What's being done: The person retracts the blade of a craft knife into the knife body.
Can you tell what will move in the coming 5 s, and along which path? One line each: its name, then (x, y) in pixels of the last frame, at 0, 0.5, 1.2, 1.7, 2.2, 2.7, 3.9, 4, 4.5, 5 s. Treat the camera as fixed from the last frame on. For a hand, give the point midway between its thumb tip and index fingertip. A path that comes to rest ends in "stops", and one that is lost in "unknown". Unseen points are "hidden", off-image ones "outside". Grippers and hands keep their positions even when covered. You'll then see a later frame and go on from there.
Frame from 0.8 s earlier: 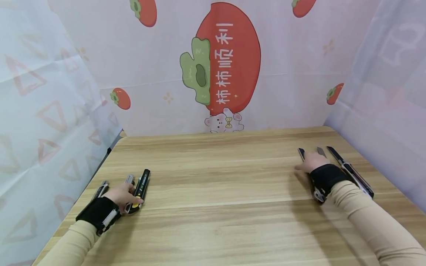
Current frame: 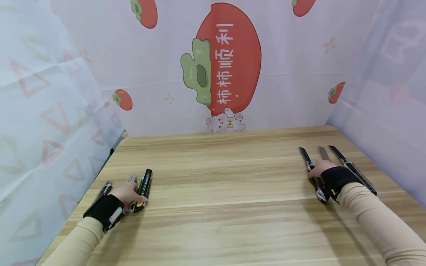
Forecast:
slim silver and black craft knife: (315, 178) (314, 177) (311, 176) (255, 165) (226, 168) (226, 166) (236, 175) (236, 174) (237, 175) (232, 170)
left hand: (138, 201) (138, 203) (137, 197) (205, 168) (233, 179) (233, 184) (238, 197) (238, 197) (239, 197) (235, 191)
right hand: (312, 175) (312, 176) (309, 174) (254, 157) (230, 161) (229, 161) (231, 167) (231, 168) (231, 171) (227, 165)

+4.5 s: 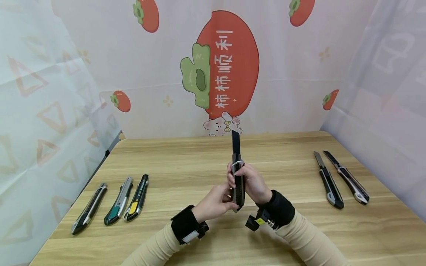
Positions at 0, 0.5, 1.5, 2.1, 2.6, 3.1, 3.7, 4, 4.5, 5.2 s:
slim silver and black craft knife: (238, 180) (235, 175) (232, 173) (230, 172) (224, 168) (224, 168) (224, 168) (223, 168) (227, 173) (211, 180)
left hand: (237, 200) (233, 194) (230, 189) (229, 188) (225, 184) (224, 185) (224, 185) (224, 185) (219, 175) (209, 180)
right hand: (229, 174) (226, 169) (222, 178) (220, 181) (216, 176) (214, 181) (213, 181) (215, 177) (222, 170) (219, 174)

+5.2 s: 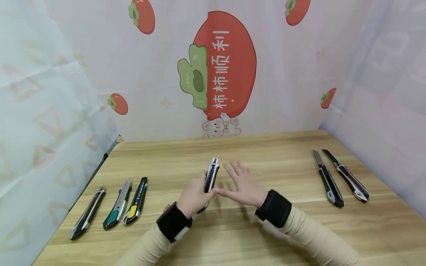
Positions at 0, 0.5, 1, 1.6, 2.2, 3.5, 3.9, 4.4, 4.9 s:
slim silver and black craft knife: (210, 182) (159, 194) (157, 198) (157, 198) (152, 199) stops
black craft knife with steel track: (329, 183) (328, 181) (327, 180) (327, 180) (278, 168) (239, 169) (240, 171) (241, 176) (239, 176)
left hand: (208, 182) (157, 194) (154, 199) (154, 198) (202, 170) (238, 180) (238, 184) (239, 191) (236, 190)
right hand: (218, 176) (282, 156) (320, 174) (325, 182) (274, 164) (229, 157) (230, 159) (233, 164) (230, 167)

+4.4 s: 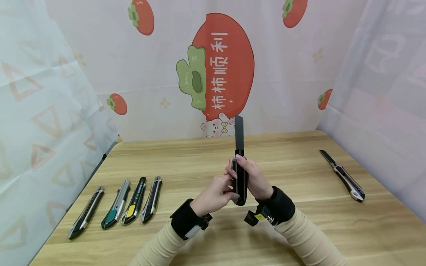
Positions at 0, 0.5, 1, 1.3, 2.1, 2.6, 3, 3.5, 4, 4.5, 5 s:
black craft knife with steel track: (240, 176) (237, 176) (238, 174) (236, 173) (236, 176) (230, 168) (231, 168) (226, 169) (225, 170) (223, 170) (222, 171)
left hand: (238, 191) (235, 190) (236, 186) (234, 184) (233, 184) (229, 180) (231, 182) (224, 183) (223, 183) (226, 179) (222, 175)
right hand: (232, 165) (229, 167) (227, 161) (226, 169) (225, 175) (222, 170) (224, 178) (218, 184) (216, 186) (214, 176) (215, 169)

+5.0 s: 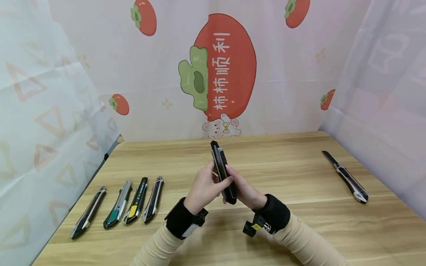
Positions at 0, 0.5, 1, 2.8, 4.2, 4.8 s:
black craft knife with steel track: (224, 172) (195, 194) (181, 201) (176, 198) stops
wide silver and black craft knife: (349, 182) (349, 182) hidden hidden (234, 182) (243, 180)
left hand: (224, 176) (197, 196) (181, 203) (184, 162) (238, 196) (241, 206)
right hand: (217, 170) (249, 158) (315, 167) unknown

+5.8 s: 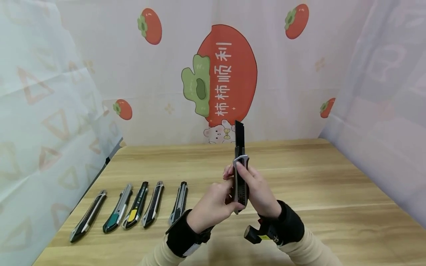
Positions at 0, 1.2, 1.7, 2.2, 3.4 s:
wide silver and black craft knife: (240, 179) (237, 180) (233, 184) (234, 177) (226, 168)
left hand: (241, 200) (238, 196) (237, 201) (238, 194) (229, 189)
right hand: (230, 170) (223, 176) (223, 179) (222, 174) (214, 184)

